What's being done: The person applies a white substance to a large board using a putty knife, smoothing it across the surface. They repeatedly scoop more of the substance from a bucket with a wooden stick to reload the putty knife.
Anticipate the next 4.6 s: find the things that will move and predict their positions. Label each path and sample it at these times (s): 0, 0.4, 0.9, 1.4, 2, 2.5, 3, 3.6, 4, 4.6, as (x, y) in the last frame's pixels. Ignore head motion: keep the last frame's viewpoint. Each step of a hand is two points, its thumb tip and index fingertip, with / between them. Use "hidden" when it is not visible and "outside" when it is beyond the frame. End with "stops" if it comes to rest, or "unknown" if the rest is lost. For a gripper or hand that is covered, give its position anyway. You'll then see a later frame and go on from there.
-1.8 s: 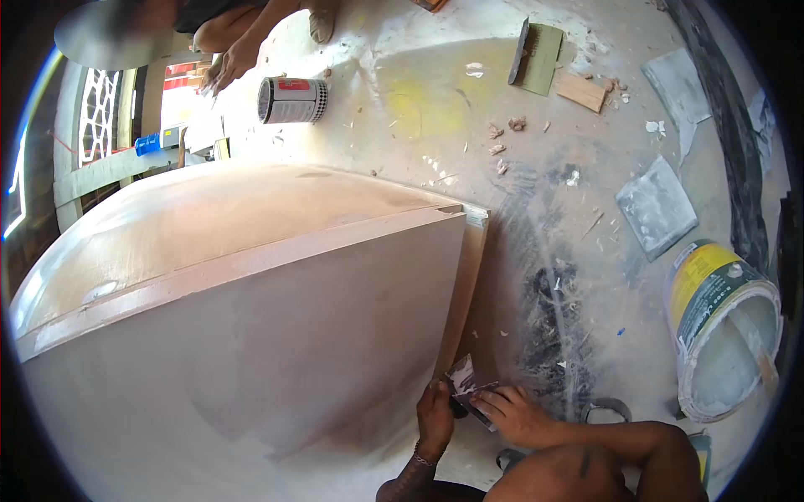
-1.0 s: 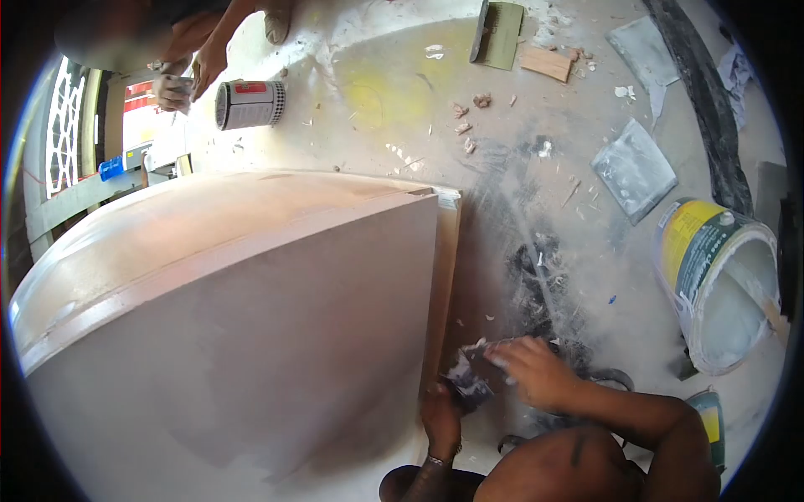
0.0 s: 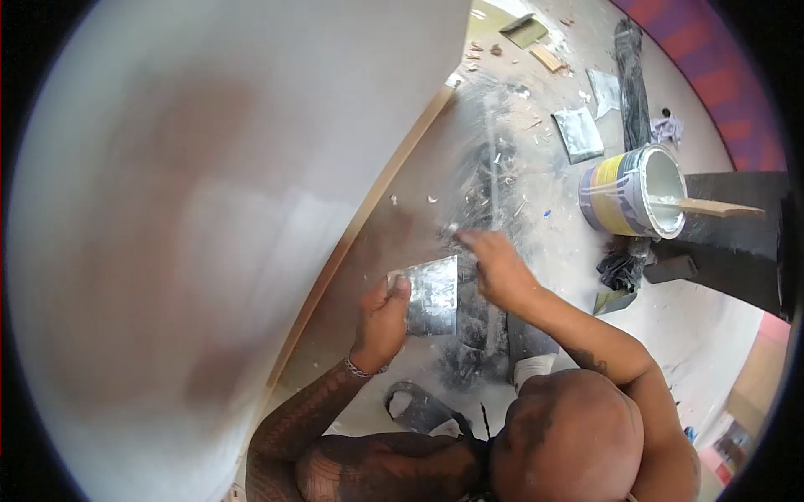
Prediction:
putty-smeared metal scraper blade: (427, 296) (398, 329) (382, 297) (375, 304) (471, 354) (388, 299) (414, 320) (402, 326) (392, 313) (364, 306)
dark metal scraper blade: (462, 241) (427, 284) (426, 331) (431, 316) (476, 271) (493, 258) (457, 304) (448, 303) (436, 295) (478, 286)
left hand: (398, 278)/(406, 280) (369, 302)/(388, 302) (352, 305)/(376, 297) (345, 295)/(367, 297) (447, 371)/(467, 366) (397, 332)/(404, 300) (413, 354)/(416, 325) (405, 351)/(405, 324) (392, 343)/(394, 311) (346, 307)/(363, 310)
right hand: (479, 269)/(460, 237) (460, 310)/(418, 282) (462, 354)/(413, 328) (464, 333)/(421, 309) (469, 287)/(460, 305) (525, 252)/(519, 241) (466, 301)/(463, 299) (461, 295)/(458, 299) (453, 290)/(453, 296) (487, 310)/(489, 289)

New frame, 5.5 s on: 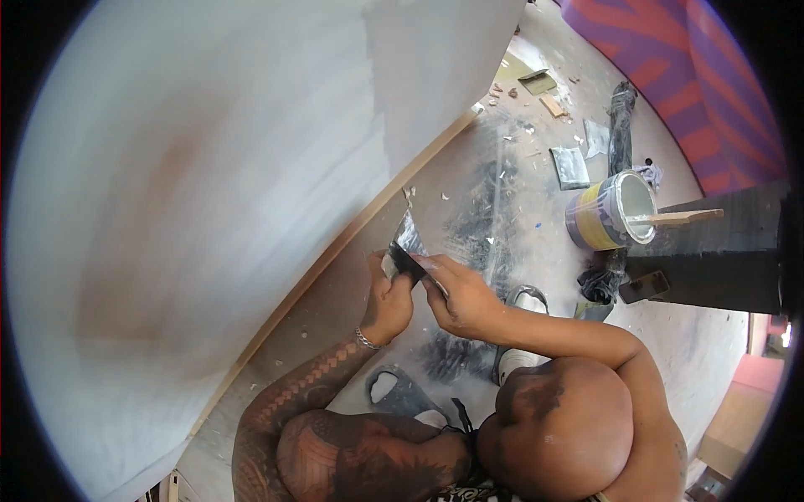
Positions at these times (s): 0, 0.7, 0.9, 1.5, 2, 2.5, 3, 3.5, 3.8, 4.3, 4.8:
putty-smeared metal scraper blade: (404, 247) (397, 247) (406, 250) (410, 247) (417, 263) (412, 260) (400, 261) (370, 236) (380, 238) (372, 245) (393, 263)
dark metal scraper blade: (433, 276) (463, 223) (435, 267) (474, 295) (445, 255) (433, 258) (424, 257) (440, 268) (418, 294) (449, 275) (441, 284)
left hand: (405, 272)/(402, 257) (395, 264)/(391, 237) (403, 264)/(404, 245) (411, 267)/(409, 248) (416, 266)/(422, 284) (420, 265)/(410, 238) (409, 271)/(403, 238) (382, 250)/(375, 222) (386, 262)/(381, 239) (378, 262)/(368, 244) (386, 258)/(396, 284)
right hand: (431, 288)/(415, 254) (460, 234)/(459, 219) (437, 271)/(426, 244) (466, 279)/(464, 297) (451, 264)/(448, 248) (443, 275)/(453, 285) (432, 279)/(443, 293) (454, 268)/(465, 283) (430, 294)/(430, 294) (457, 264)/(458, 282) (435, 274)/(424, 256)

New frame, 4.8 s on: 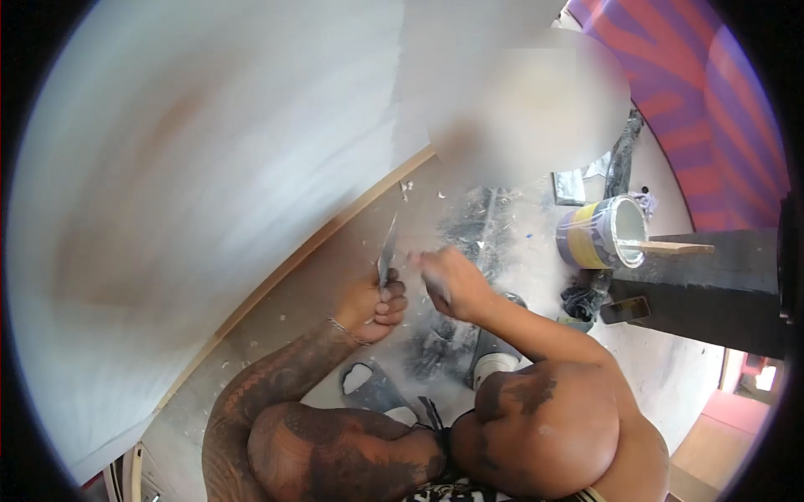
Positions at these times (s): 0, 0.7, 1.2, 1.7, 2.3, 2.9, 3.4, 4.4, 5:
putty-smeared metal scraper blade: (387, 255) (421, 258) (527, 184) (478, 204) (512, 211) (525, 218) (515, 215) (460, 189) (465, 176)
dark metal scraper blade: (433, 282) (457, 248) (544, 195) (500, 209) (518, 213) (518, 228) (516, 236) (517, 81) (519, 130)
left hand: (380, 248)/(386, 276) (422, 274)/(422, 236) (519, 201)/(538, 168) (475, 217)/(473, 194) (513, 211)/(516, 189) (524, 221)/(531, 199) (512, 225)/(517, 200) (466, 197)/(450, 188) (469, 184)/(459, 182)
right hand: (428, 272)/(420, 252) (466, 285)/(451, 231) (540, 232)/(529, 156) (503, 238)/(493, 186) (514, 231)/(518, 188) (499, 256)/(497, 223) (516, 255)/(510, 230) (508, 88)/(516, 89) (514, 143)/(509, 132)

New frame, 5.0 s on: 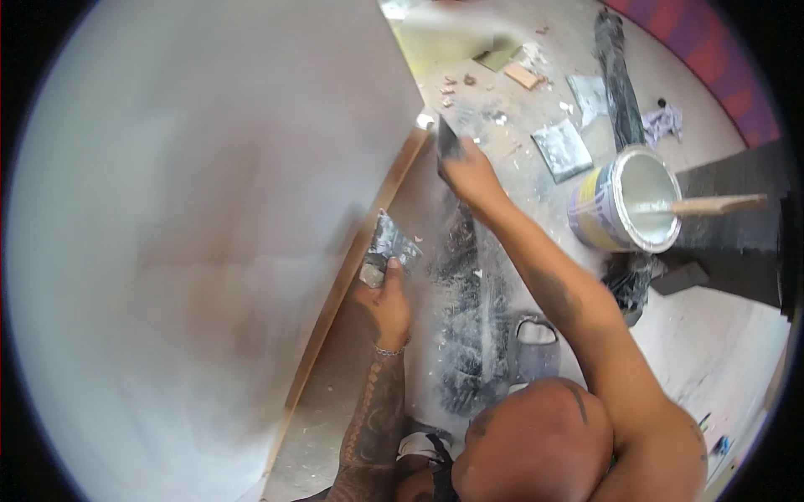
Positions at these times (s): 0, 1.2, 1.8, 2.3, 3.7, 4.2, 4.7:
putty-smeared metal scraper blade: (389, 247) (392, 244) (449, 270) (473, 246) (621, 283) (618, 286) (613, 224)
dark metal scraper blade: (447, 141) (502, 295) (515, 213) (604, 288) (684, 283) (664, 276) (764, 369)
wooden stick: (703, 206) (703, 206) (703, 206) hidden (691, 255) (703, 224) (766, 276)
left hand: (393, 259)/(390, 254) (391, 244)/(388, 237) (432, 255)/(443, 254) (429, 233)/(445, 222) (617, 286)/(617, 278) (615, 290)/(616, 282) (593, 201)/(596, 200)
right hand: (445, 163)/(440, 147) (503, 283)/(499, 292) (512, 224)/(515, 204) (611, 297)/(632, 266) (670, 241)/(669, 229) (673, 214)/(667, 211) unknown

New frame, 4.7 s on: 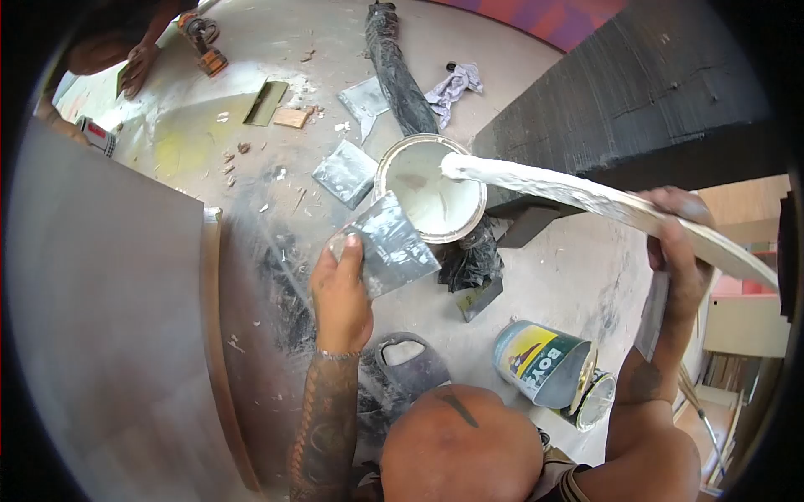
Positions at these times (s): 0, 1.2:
putty-smeared metal scraper blade: (387, 246) (321, 284)
dark metal scraper blade: (652, 314) (597, 284)
wooden stick: (609, 203) (564, 185)
left hand: (350, 239)/(360, 231) (293, 279)/(305, 268)
right hand: (668, 229)/(655, 200) (559, 195)/(555, 168)

